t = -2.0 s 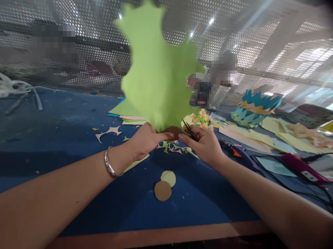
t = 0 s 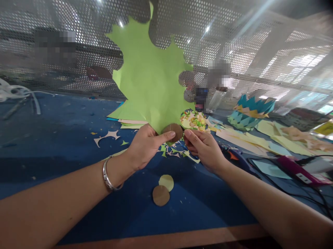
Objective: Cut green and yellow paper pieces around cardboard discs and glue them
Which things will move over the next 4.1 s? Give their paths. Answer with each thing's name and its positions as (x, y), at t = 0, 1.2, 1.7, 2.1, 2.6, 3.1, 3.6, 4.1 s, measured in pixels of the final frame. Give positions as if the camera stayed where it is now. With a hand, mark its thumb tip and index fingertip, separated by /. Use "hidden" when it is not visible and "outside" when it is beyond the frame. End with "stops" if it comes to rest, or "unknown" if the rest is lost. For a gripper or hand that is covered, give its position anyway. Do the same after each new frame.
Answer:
green paper sheet with cutouts: (151, 80) (170, 81) (176, 114) (174, 124) (171, 120) (173, 121) (174, 117) (175, 118)
brown cardboard disc: (173, 133) (174, 133) (173, 133) (173, 135) (173, 134) (172, 134) (166, 129) (166, 131)
left hand: (181, 132)/(183, 124) (181, 133)/(181, 127) (179, 132)/(180, 129) (178, 135)/(180, 130) (179, 136)/(177, 127) (178, 136)/(176, 131) (171, 131)/(166, 118) (171, 132)/(166, 120)

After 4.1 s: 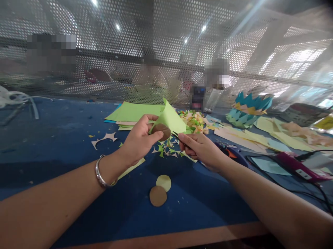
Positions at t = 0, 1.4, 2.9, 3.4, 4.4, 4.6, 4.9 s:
green paper sheet with cutouts: (170, 118) (181, 118) (178, 125) (177, 124) (169, 128) (170, 125) (168, 124)
brown cardboard disc: (162, 132) (171, 139) (170, 141) (169, 141) (168, 139) (170, 134) (165, 132)
small dark snips: (177, 135) hidden hidden hidden (183, 135) (185, 134) (178, 132)
left hand: (167, 133)/(161, 120) (174, 140)/(173, 134) (174, 142)/(174, 140) (173, 143)/(174, 140) (175, 140)/(179, 136) (176, 135)/(178, 132) (172, 130)/(172, 131)
right hand: (178, 134)/(184, 151) (180, 134)/(186, 149) (179, 136)/(190, 149) (179, 137)/(191, 149) (174, 142)/(180, 146) (175, 141)/(181, 145) (180, 134)/(183, 148)

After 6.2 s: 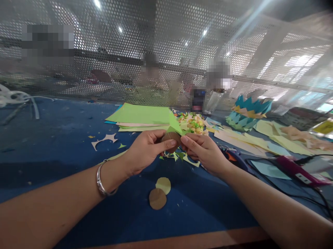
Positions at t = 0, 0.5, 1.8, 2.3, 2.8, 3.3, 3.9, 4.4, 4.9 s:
left hand: (180, 143)/(177, 147) (180, 142)/(179, 146) (180, 142)/(174, 148) (180, 143)/(176, 147) (179, 145)/(177, 147) (179, 148)/(172, 153) (178, 150)/(165, 154) (177, 152)/(170, 156) unknown
right hand: (182, 138)/(187, 152) (181, 139)/(188, 152) (183, 138)/(189, 151) (183, 139)/(189, 152) (182, 139)/(189, 153) (180, 142)/(188, 154) (180, 143)/(186, 155) stops

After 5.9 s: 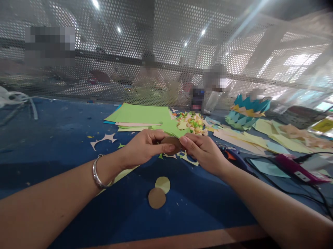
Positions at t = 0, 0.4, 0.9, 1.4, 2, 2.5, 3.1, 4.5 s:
green paper sheet with cutouts: (171, 129) (169, 129) (170, 129) (170, 129) (166, 132) (162, 133) (128, 121) (125, 127)
brown cardboard disc: (172, 145) (171, 146) (170, 146) (170, 146) (169, 155) (163, 163) (163, 163) hidden
small dark snips: hidden hidden hidden hidden (181, 133) (181, 133) (185, 151) (185, 154)
left hand: (178, 148)/(176, 152) (177, 148)/(171, 155) (177, 149)/(170, 155) (176, 151)/(172, 155) (175, 159)/(174, 158) (152, 143)/(153, 135) (142, 135)/(140, 133) (163, 148)/(166, 142)
right hand: (180, 139)/(190, 152) (180, 140)/(187, 154) (180, 140)/(186, 155) (181, 140)/(185, 155) (184, 133)/(188, 150) (184, 134)/(189, 148) (179, 153)/(190, 157) (181, 158)/(187, 157)

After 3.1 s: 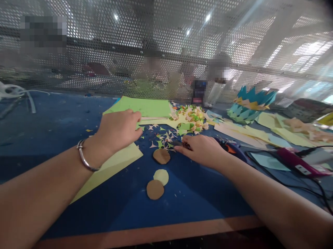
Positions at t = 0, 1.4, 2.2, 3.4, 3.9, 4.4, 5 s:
green paper circle: hidden (163, 142) (167, 139) (166, 139) (166, 142) (167, 143) (171, 143)
left hand: (140, 128)/(137, 126) (161, 141)/(164, 135) (174, 138)/(172, 141) (172, 139)/(172, 143) (167, 147)/(166, 150) (164, 148)/(162, 149) (170, 144)/(168, 146)
right hand: (177, 147)/(188, 150) (179, 151)/(185, 150) (177, 141)/(173, 145) (174, 141)/(176, 140) (173, 142)/(177, 146) (175, 148)/(179, 149) (178, 150)/(179, 149)

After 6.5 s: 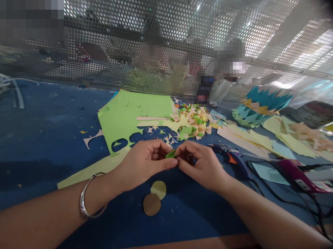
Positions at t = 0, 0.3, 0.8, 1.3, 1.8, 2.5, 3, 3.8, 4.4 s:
green paper circle: (171, 154) (171, 153) (170, 153) (168, 155) (171, 155) (174, 151) (166, 168) stops
yellow paper circle: (159, 190) (159, 190) (159, 190) (159, 190) (159, 190) (159, 190) (159, 190) (166, 158) (167, 157)
left hand: (179, 161)/(175, 158) (175, 157)/(171, 157) (172, 158)/(170, 157) (173, 161)/(172, 161) (178, 162)/(172, 165) (177, 155)/(174, 159) (166, 178)/(164, 174) (168, 159)/(167, 148) (170, 152)/(168, 147)
right hand: (180, 160)/(179, 161) (177, 158)/(178, 157) (176, 157)/(175, 155) (177, 157)/(177, 160) (177, 157)/(180, 159) (179, 153)/(183, 158) (179, 162)/(180, 166) (179, 161)/(176, 161) (177, 163)/(173, 163)

